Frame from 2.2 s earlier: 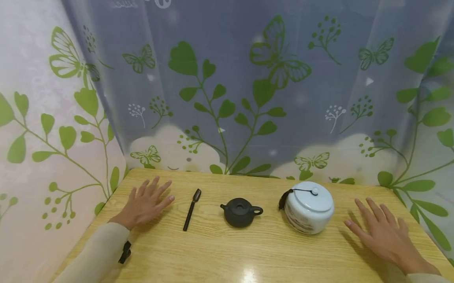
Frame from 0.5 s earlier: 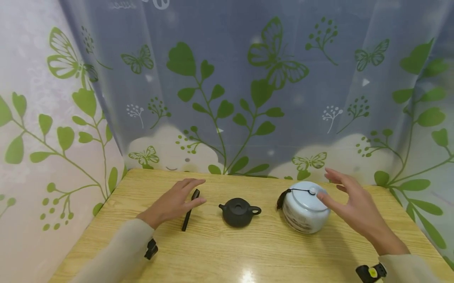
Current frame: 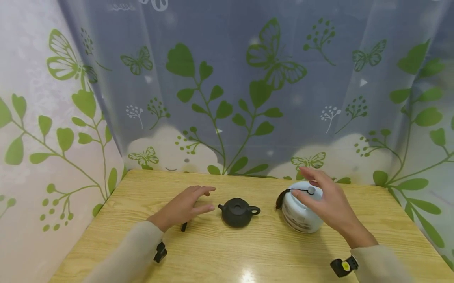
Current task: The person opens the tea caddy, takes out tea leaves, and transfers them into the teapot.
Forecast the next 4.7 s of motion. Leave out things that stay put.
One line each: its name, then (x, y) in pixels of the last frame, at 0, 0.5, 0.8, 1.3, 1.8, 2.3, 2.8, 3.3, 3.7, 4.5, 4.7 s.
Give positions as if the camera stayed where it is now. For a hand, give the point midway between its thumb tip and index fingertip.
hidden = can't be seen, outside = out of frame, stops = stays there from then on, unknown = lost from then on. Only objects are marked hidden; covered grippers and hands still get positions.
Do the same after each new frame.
small black teapot lid: (237, 207) (237, 207) (237, 207) (237, 207) (237, 207) (238, 207) (238, 206) (236, 205) (235, 212) (235, 234) (236, 239)
left hand: (216, 194) (223, 197) (224, 202) (227, 201) (233, 202) (237, 203) (237, 202) (235, 200) (235, 208) (235, 228) (235, 232)
right hand: (292, 177) (270, 183) (259, 188) (249, 195) (248, 205) stops

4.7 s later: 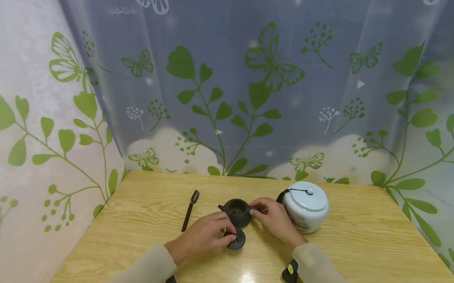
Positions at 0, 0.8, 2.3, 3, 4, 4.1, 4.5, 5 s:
small black teapot lid: (236, 239) (236, 246) stops
left hand: (235, 232) (237, 239) (245, 224) (257, 210) (272, 197) (275, 196) (283, 195) (291, 189)
right hand: (248, 205) (248, 205) (275, 206) (310, 194) (313, 192) (311, 193) stops

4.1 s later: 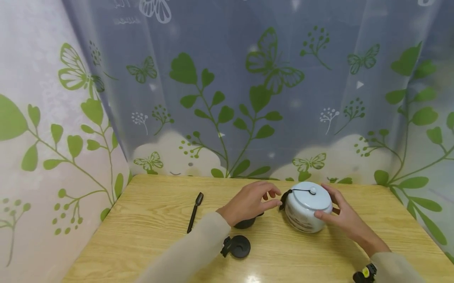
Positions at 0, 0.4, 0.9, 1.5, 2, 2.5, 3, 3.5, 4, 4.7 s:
left hand: (278, 197) (286, 195) (294, 190) (306, 188) (311, 188) stops

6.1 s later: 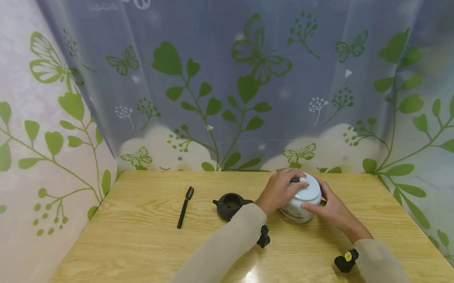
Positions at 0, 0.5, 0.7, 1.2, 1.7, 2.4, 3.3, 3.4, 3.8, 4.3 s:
pale blue tea caddy lid with tassel: (304, 186) (304, 186) (305, 186) (305, 186) (305, 186) (310, 158) (296, 211) (293, 219) (294, 243) (299, 251)
left hand: (304, 179) (303, 178) (303, 178) (303, 178) (303, 177) (304, 151) (295, 203) (292, 210) (294, 233) (298, 242)

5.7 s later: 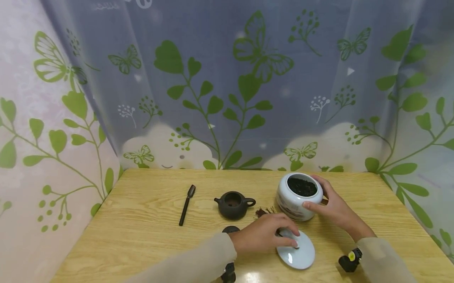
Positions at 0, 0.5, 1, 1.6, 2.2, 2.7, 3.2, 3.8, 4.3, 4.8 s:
dark long-handled tea scoop: (187, 205) (187, 205) (187, 205) (187, 205) (187, 205) (184, 206) (187, 206) (187, 206) (186, 197) (194, 184)
left hand: (295, 235) (280, 222) (257, 209) (222, 203) (199, 205) (193, 208) (190, 206) (183, 208) (184, 192) (192, 179)

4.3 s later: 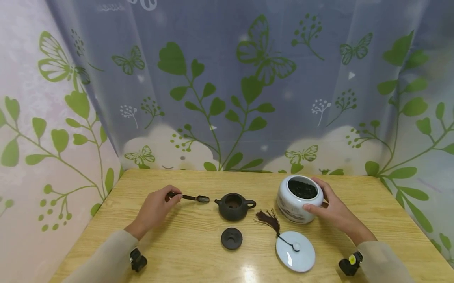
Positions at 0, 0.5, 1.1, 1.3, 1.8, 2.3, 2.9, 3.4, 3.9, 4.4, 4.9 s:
dark long-handled tea scoop: (189, 197) (198, 185) (216, 178) (222, 179) (234, 179) (256, 177) (281, 180) (288, 182) (289, 181) (291, 181) (294, 183)
left hand: (185, 193) (193, 180) (209, 173) (213, 174) (227, 175) (246, 171) (271, 173) (280, 175) (285, 178) (287, 179) (290, 180)

